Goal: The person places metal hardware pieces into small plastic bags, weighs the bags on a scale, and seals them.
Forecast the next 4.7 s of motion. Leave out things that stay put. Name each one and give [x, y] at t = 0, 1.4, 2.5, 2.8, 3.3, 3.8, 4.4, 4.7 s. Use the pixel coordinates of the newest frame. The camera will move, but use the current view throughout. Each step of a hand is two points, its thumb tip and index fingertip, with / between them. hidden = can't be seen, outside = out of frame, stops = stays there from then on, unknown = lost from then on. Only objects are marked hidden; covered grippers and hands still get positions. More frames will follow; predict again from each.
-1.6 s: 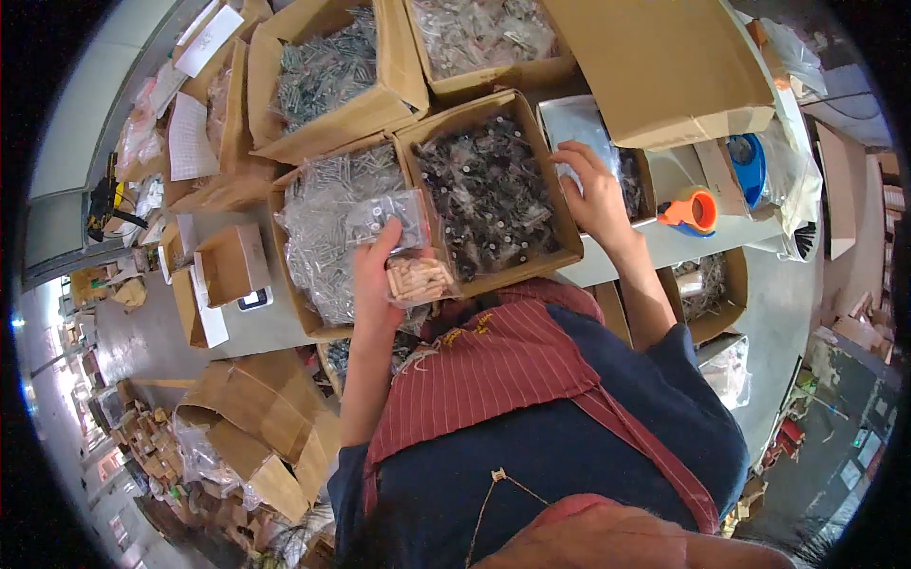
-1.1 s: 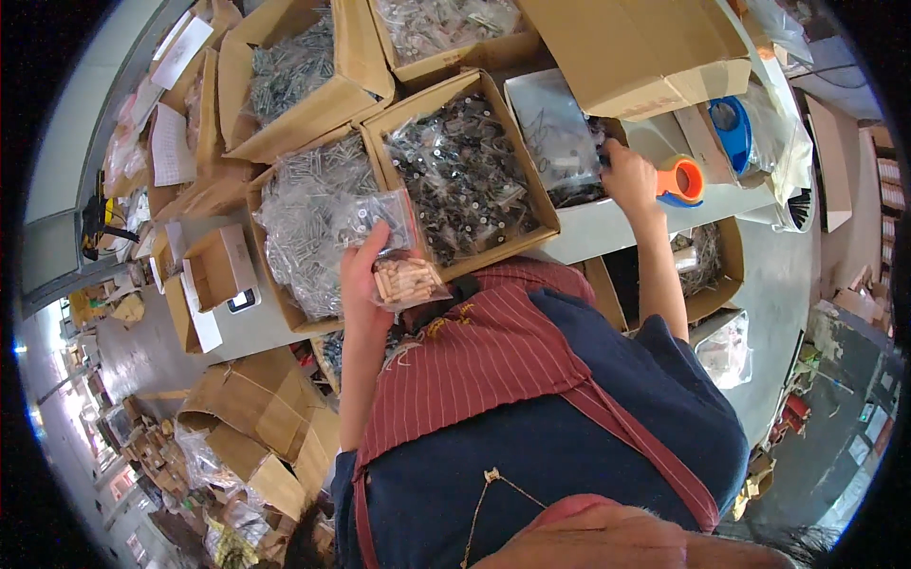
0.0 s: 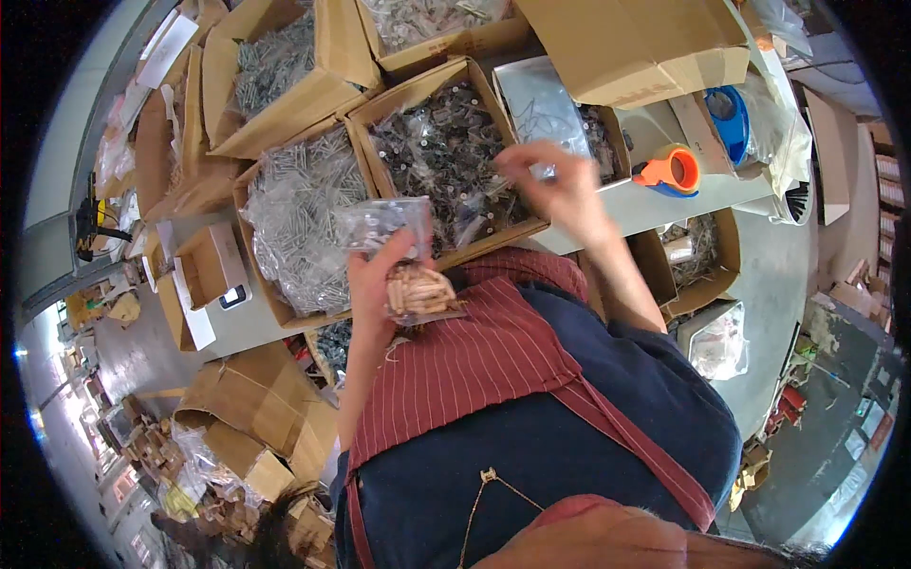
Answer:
small bag of wooden dowels: [420, 290] [429, 265] [381, 306] [377, 323] [305, 353] [311, 351] [214, 261] [214, 261]
small bag of bolts and washers: [382, 226] [377, 207] [314, 272] [328, 277] [275, 307] [276, 302] [206, 269] [206, 269]
small bag of black and white fittings: hidden [406, 202] [341, 260] [341, 278] [279, 317] [260, 313] hidden hidden
tiny bag of black screws: hidden hidden [474, 181] [451, 190] hidden hidden hidden hidden
left hand: [404, 231]/[402, 222] [411, 205]/[407, 202] [335, 268]/[345, 262] [334, 287]/[343, 265] [267, 325]/[279, 310] [265, 328]/[267, 307] [167, 307]/[169, 293] [181, 334]/[177, 323]
right hand: [514, 172]/[509, 158] [640, 146]/[639, 130] [482, 165]/[480, 173] [470, 159]/[459, 168] [348, 217]/[343, 193] [257, 326]/[239, 303] [339, 205]/[330, 187] [341, 207]/[330, 194]

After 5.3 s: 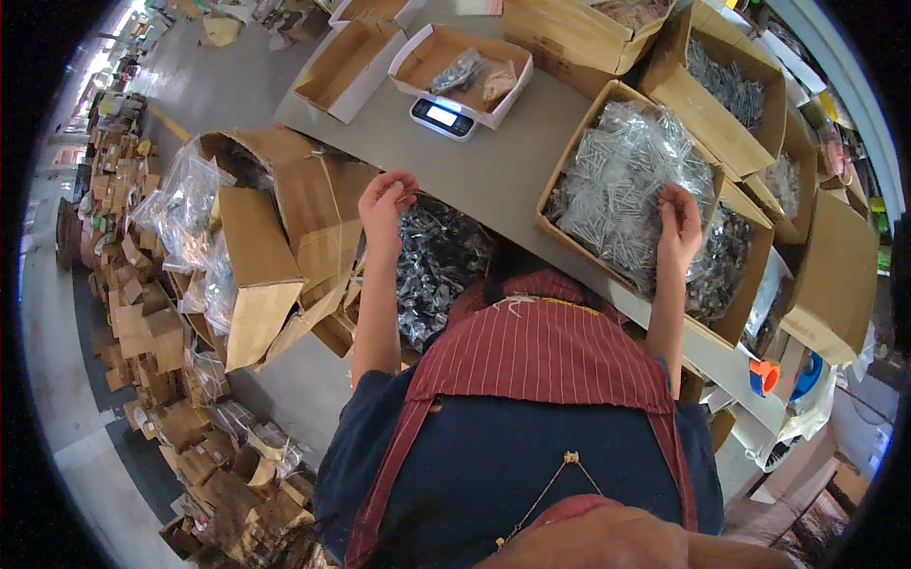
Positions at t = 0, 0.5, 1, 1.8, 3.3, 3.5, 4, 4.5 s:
clear zip bag: hidden hidden hidden hidden outside outside [531, 134] [546, 133]
left hand: [397, 182]/[403, 173] [545, 203]/[536, 191] [532, 173]/[527, 159] [537, 178]/[530, 162] outside [500, 5]/[497, 0] [544, 166]/[536, 162] [545, 173]/[538, 171]
right hand: [668, 203]/[670, 187] [705, 243]/[705, 230] [766, 349]/[772, 338] [694, 250]/[701, 231] [699, 191]/[694, 179] [606, 108]/[614, 86] [578, 166]/[576, 159] [563, 177]/[563, 172]

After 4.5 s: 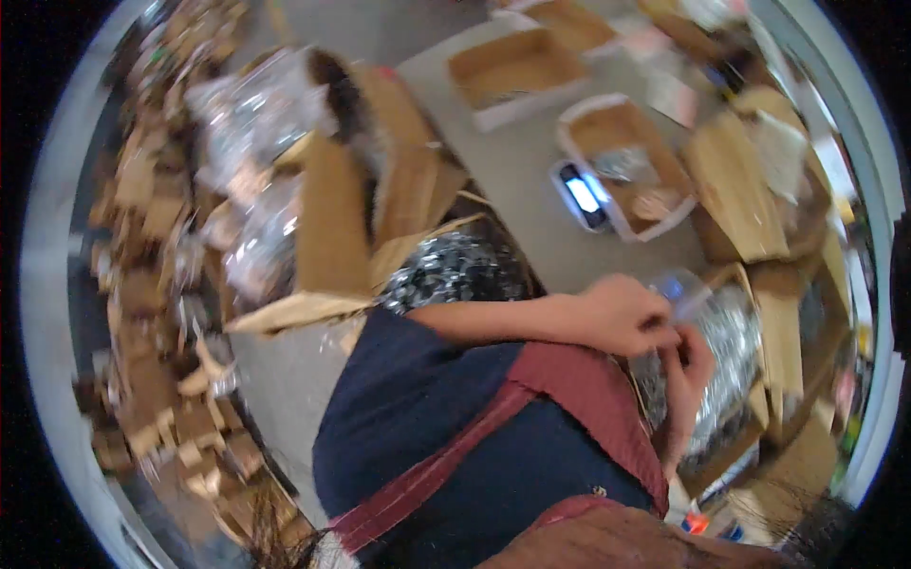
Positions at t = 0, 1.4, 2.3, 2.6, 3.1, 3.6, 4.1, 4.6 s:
small bag of wooden dowels: [653, 205] [653, 205] [643, 196] [641, 222] [581, 293] hidden hidden hidden
clear zip bag: [680, 296] [635, 251] [610, 266] [603, 282] [573, 295] [608, 275] [610, 265] [620, 279]
left hand: [665, 339]/[655, 326] [622, 293]/[626, 273] [595, 262]/[603, 249] [601, 270]/[601, 261] [594, 273]/[597, 274] [607, 261]/[609, 262] [602, 255]/[604, 257] [612, 272]/[613, 272]
right hand: [668, 338]/[669, 332] [634, 304]/[641, 275] [665, 203]/[666, 203] [677, 214]/[668, 221] [629, 292]/[629, 274] [633, 277]/[632, 259] [611, 176]/[601, 159] [615, 185]/[606, 163]

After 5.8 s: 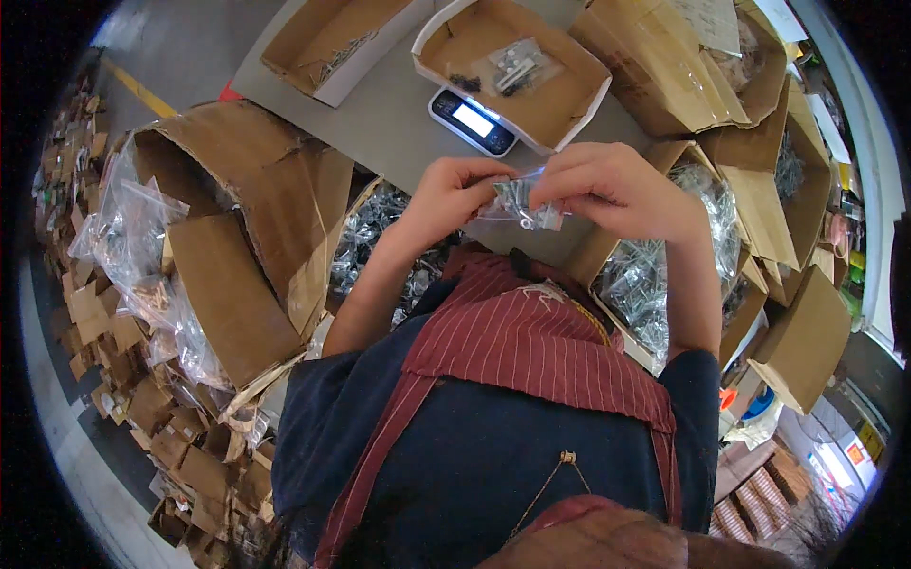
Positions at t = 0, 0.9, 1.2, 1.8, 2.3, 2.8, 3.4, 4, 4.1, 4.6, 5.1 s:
small bag of black and white fittings: [517, 68] [515, 67] [518, 62] [522, 145] [530, 121] [507, 175] hidden hidden hidden hidden hidden
tiny bag of black screws: [465, 83] [465, 83] [465, 83] [465, 83] [465, 83] [465, 83] [465, 83] [466, 81] [476, 73] [519, 83] [488, 157]
small bag of silver screws: hidden hidden hidden [525, 59] [525, 59] [525, 59] [525, 59] [525, 59] [523, 62] [513, 78] [487, 158]
clear zip bag: [508, 216] [530, 223] [518, 205] [512, 189] [508, 189] [495, 195] [494, 194] [504, 194] [500, 194] [504, 188] [480, 190]
left hand: [499, 186]/[514, 181] [524, 199]/[539, 200] [502, 183]/[520, 183] [495, 161]/[509, 166] [491, 159]/[507, 160] [489, 158]/[506, 161] [488, 156]/[507, 158] [489, 169]/[505, 168] [484, 170]/[501, 170] [494, 159]/[509, 158] [468, 152]/[484, 150]
right hand: [574, 206]/[540, 202] [533, 77]/[522, 62] [541, 76]/[534, 67] [562, 159]/[553, 139] [566, 148]/[556, 126] [544, 176]/[533, 158] [520, 193]/[514, 174] [476, 84]/[475, 70] [487, 75]/[488, 64] [524, 76]/[527, 67] [517, 163]/[529, 159]

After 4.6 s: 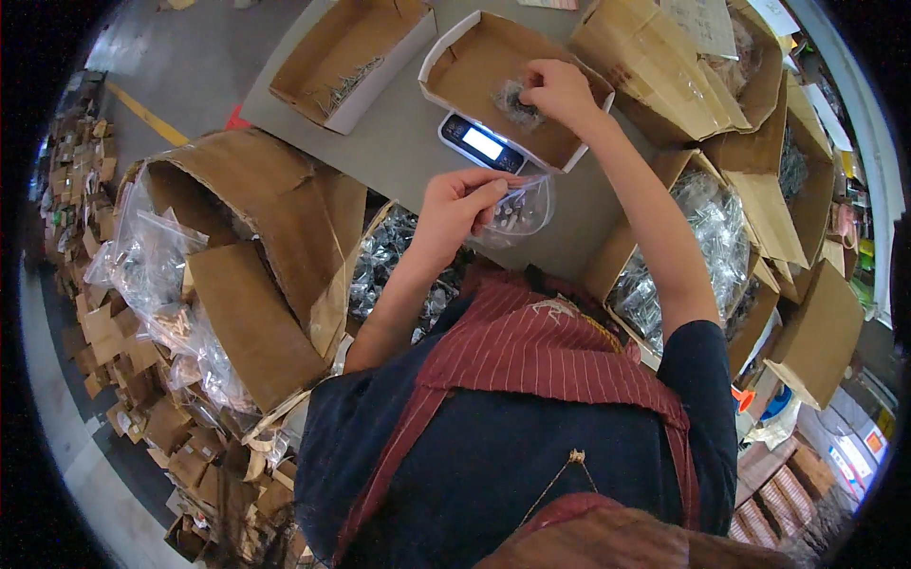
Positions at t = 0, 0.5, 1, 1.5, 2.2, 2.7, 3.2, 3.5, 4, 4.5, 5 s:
tiny bag of black screws: [522, 104] [498, 185] hidden hidden hidden hidden hidden hidden hidden hidden hidden
small bag of silver screws: [517, 104] [499, 201] hidden hidden hidden hidden hidden hidden hidden hidden hidden
clear zip bag: [515, 211] [492, 214] [497, 222] [519, 247] [508, 231] [532, 240] [527, 226] [529, 209] [529, 233] [528, 238] [527, 241]
left hand: [503, 183]/[518, 181] [479, 178]/[494, 174] [483, 187]/[490, 181] [501, 213]/[517, 204] [470, 240]/[467, 224] [486, 239]/[484, 228] [498, 243]/[491, 193] [526, 241]/[513, 186] [506, 214]/[504, 196] [503, 204]/[498, 194] [506, 212]/[501, 206]
right hand: [527, 96]/[529, 87] [526, 187]/[538, 183] [533, 209]/[515, 198] [532, 262]/[530, 217] [545, 233]/[547, 219] [575, 231]/[576, 209] [555, 217]/[550, 207] [558, 201]/[556, 188] [546, 203]/[545, 195] [535, 213]/[536, 200] [523, 212]/[522, 199]

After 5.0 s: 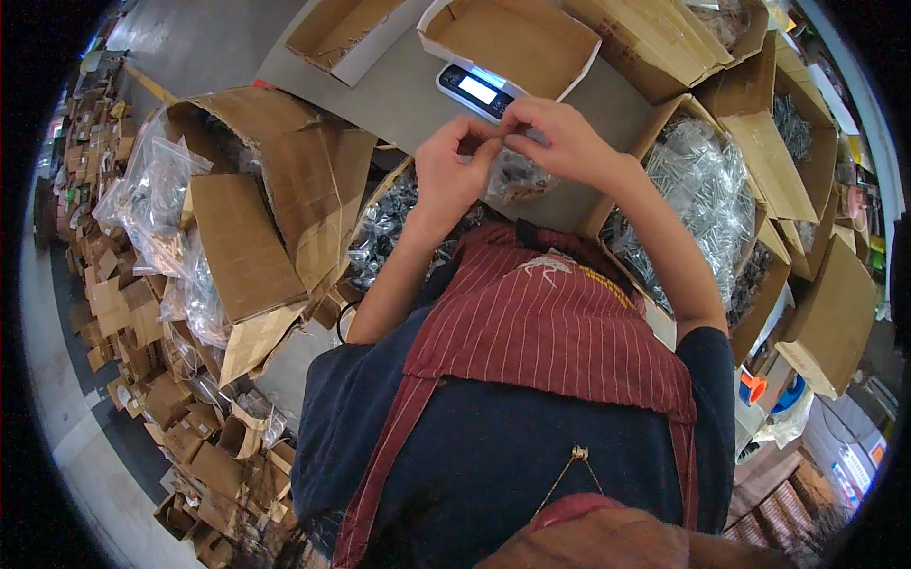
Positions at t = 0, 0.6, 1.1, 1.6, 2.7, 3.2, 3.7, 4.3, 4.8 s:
small bag of wooden dowels: hidden hidden hidden hidden hidden hidden [691, 10] [733, 20] [732, 201]
small bag of bolts and washers: hidden hidden hidden hidden hidden hidden hidden [775, 145] [818, 182]
left hand: [495, 140]/[490, 135] [459, 128]/[455, 125] [459, 126]/[454, 124] [463, 139]/[458, 123] [253, 176]/[272, 93] [718, 49]/[733, 40] [686, 38]/[700, 21] outside [738, 146]/[738, 184]
right hand: [512, 141]/[512, 128] [549, 143]/[550, 131] [566, 150]/[570, 139] [563, 155]/[566, 147] [699, 184]/[692, 179] [760, 263]/[756, 254] [801, 165]/[802, 156] [779, 143]/[774, 135] [840, 182]/[845, 182]

